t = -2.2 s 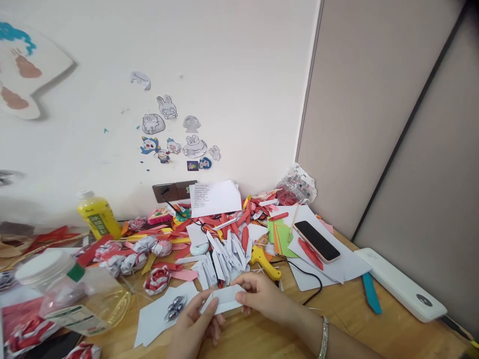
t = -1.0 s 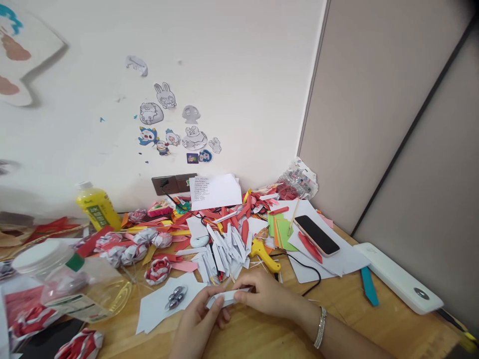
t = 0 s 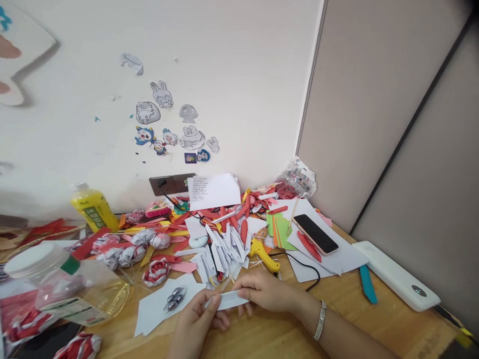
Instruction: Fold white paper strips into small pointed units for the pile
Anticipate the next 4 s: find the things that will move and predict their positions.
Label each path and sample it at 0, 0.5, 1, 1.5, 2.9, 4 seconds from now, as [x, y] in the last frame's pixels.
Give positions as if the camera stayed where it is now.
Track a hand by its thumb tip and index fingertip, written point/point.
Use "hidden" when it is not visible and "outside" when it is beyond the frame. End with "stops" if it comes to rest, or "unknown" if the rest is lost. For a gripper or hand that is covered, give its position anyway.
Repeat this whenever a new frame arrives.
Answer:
white paper strip: [228, 300] [228, 298] [227, 298] [228, 297] [213, 308] [231, 340]
left hand: [224, 294]/[225, 305] [229, 299]/[229, 296] [223, 293]/[223, 303] [225, 294]/[224, 300] [223, 295]/[224, 338] [243, 332]/outside
right hand: [237, 293]/[231, 305] [240, 297]/[227, 294] [234, 294]/[229, 297] [232, 305]/[225, 293] [227, 305]/[241, 326] [183, 295]/[181, 294]

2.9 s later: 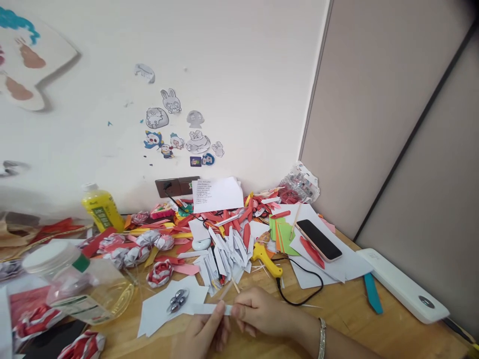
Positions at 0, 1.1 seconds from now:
white paper strip: [217, 310] [234, 344]
left hand: [227, 297]/[227, 341] [247, 336]/outside
right hand: [231, 308]/[244, 330] [186, 297]/[185, 296]

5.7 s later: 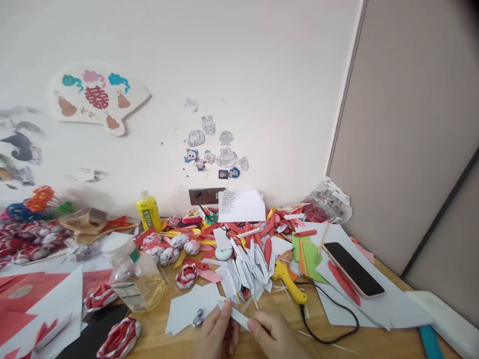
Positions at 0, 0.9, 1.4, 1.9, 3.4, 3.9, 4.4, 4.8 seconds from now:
white paper strip: [237, 316] [237, 309] [242, 315] [259, 276] [248, 295] [240, 305] [247, 326] [247, 327]
right hand: [248, 319]/[263, 339] [246, 316]/[251, 336] [246, 323]/[253, 342] [263, 281]/[272, 301] [252, 316]/[258, 322] [243, 330]/[252, 321] [247, 306]/[248, 310] [247, 304]/[248, 311]

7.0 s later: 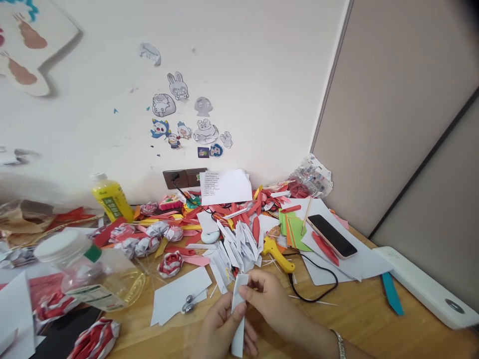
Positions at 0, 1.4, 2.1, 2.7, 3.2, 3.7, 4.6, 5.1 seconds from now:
white paper strip: [239, 314] [248, 291] [255, 301] [253, 319] [241, 305] [234, 316] [237, 319] [236, 320]
left hand: [248, 299]/[248, 309] [247, 301]/[239, 322] [252, 308]/[244, 329] [262, 325]/[250, 331] unknown
right hand: [239, 288]/[242, 295] [239, 282]/[239, 287] [257, 264]/[264, 279] [245, 279]/[259, 293] [242, 276]/[241, 295] [242, 276]/[241, 302] [236, 293]/[239, 294] [240, 287]/[242, 295]

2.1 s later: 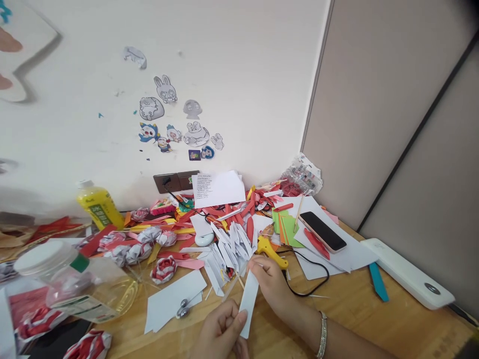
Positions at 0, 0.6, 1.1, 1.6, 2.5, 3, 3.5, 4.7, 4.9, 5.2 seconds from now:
white paper strip: [249, 300] [248, 318] [235, 305] [229, 316] [232, 319] [232, 321] [228, 322] [248, 333] [250, 334] [251, 339]
left hand: [246, 307]/[240, 328] [257, 323]/[246, 330] unknown
right hand: [251, 264]/[258, 278] [239, 280]/[254, 292] [236, 277]/[236, 296] [235, 276]/[236, 302] [231, 293]/[234, 295] [234, 287]/[237, 295] [235, 288]/[244, 300] [245, 300]/[254, 307] [244, 302]/[255, 308] [245, 306]/[255, 312]

